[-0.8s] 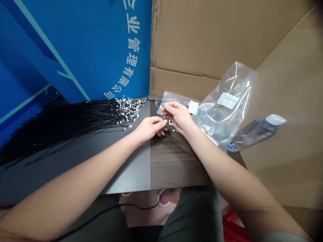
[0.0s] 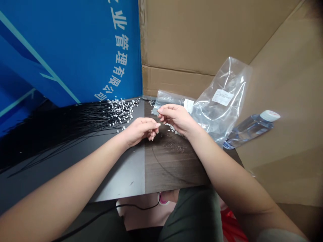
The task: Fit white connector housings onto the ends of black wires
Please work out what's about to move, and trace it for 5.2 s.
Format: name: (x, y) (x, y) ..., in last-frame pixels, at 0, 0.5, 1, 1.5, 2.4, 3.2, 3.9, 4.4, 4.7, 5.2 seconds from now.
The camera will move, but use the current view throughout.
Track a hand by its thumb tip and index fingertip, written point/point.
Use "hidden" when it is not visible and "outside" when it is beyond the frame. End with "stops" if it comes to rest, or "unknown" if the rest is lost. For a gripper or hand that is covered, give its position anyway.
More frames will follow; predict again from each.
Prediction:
thin black wire: (157, 161) (156, 165) (158, 167) (159, 167) (169, 165) (170, 165) (167, 170) (166, 172) stops
small white connector housing: hidden hidden hidden hidden hidden (170, 125) (151, 117) (152, 120) stops
left hand: (162, 125)/(156, 132) (164, 128)/(160, 133) (164, 128)/(159, 133) (165, 128)/(158, 133) (159, 121)/(157, 123) (169, 128)/(168, 128) (154, 119)/(148, 115) (154, 122)/(150, 118) stops
right hand: (157, 111)/(160, 113) (156, 112)/(159, 114) (155, 113)/(159, 115) (155, 113)/(159, 115) (165, 108)/(168, 110) (168, 105)/(170, 108) (156, 114)/(160, 117) (152, 119)/(155, 121) stops

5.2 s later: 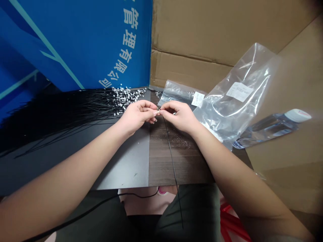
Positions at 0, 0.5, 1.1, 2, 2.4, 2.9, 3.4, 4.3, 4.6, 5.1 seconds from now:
left hand: (160, 114)/(155, 110) (160, 115)/(156, 110) (156, 115)/(155, 111) (158, 111)/(155, 114) (160, 113)/(156, 116) (157, 110)/(153, 113) (157, 111)/(152, 114) stops
right hand: (160, 112)/(161, 115) (161, 112)/(161, 116) (161, 112)/(162, 116) (161, 111)/(161, 113) (160, 112)/(161, 114) (160, 110)/(163, 112) (155, 117)/(159, 119) stops

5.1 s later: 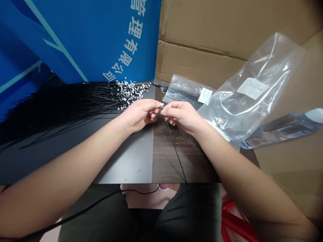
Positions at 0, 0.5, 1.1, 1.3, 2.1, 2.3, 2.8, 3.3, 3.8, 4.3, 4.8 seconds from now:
thin black wire: (180, 161) (179, 161) (180, 161) (179, 160) (171, 161) stops
right hand: (161, 114)/(165, 115) (160, 114)/(165, 115) (161, 115)/(165, 116) (161, 114)/(165, 115) (161, 111)/(164, 113) (161, 112)/(165, 114) (161, 112)/(165, 114) (161, 110)/(164, 113) (162, 110)/(165, 113) (161, 109)/(164, 112) (161, 107)/(162, 111)

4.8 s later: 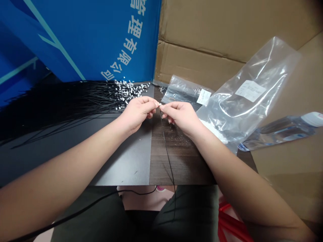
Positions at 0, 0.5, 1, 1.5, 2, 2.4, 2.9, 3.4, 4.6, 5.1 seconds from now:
thin black wire: (170, 163) (169, 163) (163, 161) (159, 161) stops
small white connector housing: (160, 105) (160, 108) (162, 105) (162, 108) (164, 108) (163, 109) (164, 111) (164, 112) stops
left hand: (159, 108)/(157, 109) (160, 110)/(157, 111) (162, 107)/(158, 111) (163, 111)/(160, 113) (164, 114)/(161, 116) (164, 115)/(160, 118) (163, 116)/(160, 118) (163, 115)/(159, 118) (162, 116)/(162, 119) (162, 118)/(161, 122)
right hand: (160, 108)/(161, 112) (162, 110)/(161, 111) (164, 107)/(164, 110) (164, 106)/(164, 109) (165, 108)/(166, 113) (164, 109)/(166, 114) (163, 111)/(166, 115) (163, 112)/(166, 115) (165, 112)/(168, 115) (167, 116)/(167, 117)

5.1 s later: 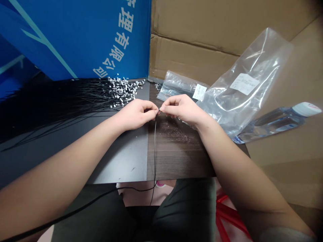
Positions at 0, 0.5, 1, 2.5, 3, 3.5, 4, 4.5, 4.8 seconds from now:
thin black wire: (155, 157) (155, 156) (155, 157) (144, 155) (144, 153) (145, 153) (143, 153) (143, 152) (137, 152)
small white connector housing: (160, 110) (160, 109) (159, 110) (157, 108) (158, 105) (159, 104) (157, 103) stops
left hand: (158, 114)/(157, 118) (158, 113)/(157, 117) (157, 113)/(156, 116) (155, 111)/(155, 114) (157, 107)/(155, 111) (158, 107)/(157, 111) (158, 108)/(156, 111) (158, 107)/(154, 109) (158, 106)/(154, 107)
right hand: (162, 112)/(162, 113) (162, 112)/(163, 114) (161, 112)/(163, 114) (160, 111)/(161, 114) (160, 105)/(161, 109) (160, 105)/(161, 109) (159, 104)/(161, 107) stops

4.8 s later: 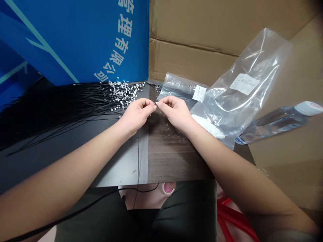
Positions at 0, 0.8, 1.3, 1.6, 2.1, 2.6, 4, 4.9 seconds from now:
thin black wire: (138, 155) (131, 154) (128, 155) (127, 155) (127, 155) (128, 155) (131, 154) (68, 90)
small white connector housing: (156, 104) (157, 105) (159, 108) (159, 108) (159, 108) (159, 109) (158, 107) (113, 65)
left hand: (158, 108)/(154, 110) (158, 108)/(154, 111) (158, 111)/(156, 112) (159, 111)/(156, 113) (159, 112)/(157, 114) (159, 113)/(157, 113) (160, 106)/(154, 112) (106, 54)/(107, 65)
right hand: (158, 104)/(160, 107) (159, 107)/(160, 109) (161, 109)/(163, 111) (162, 110)/(163, 112) (161, 111)/(162, 113) (162, 111)/(163, 113) (160, 108)/(157, 108) (176, 93)/(177, 96)

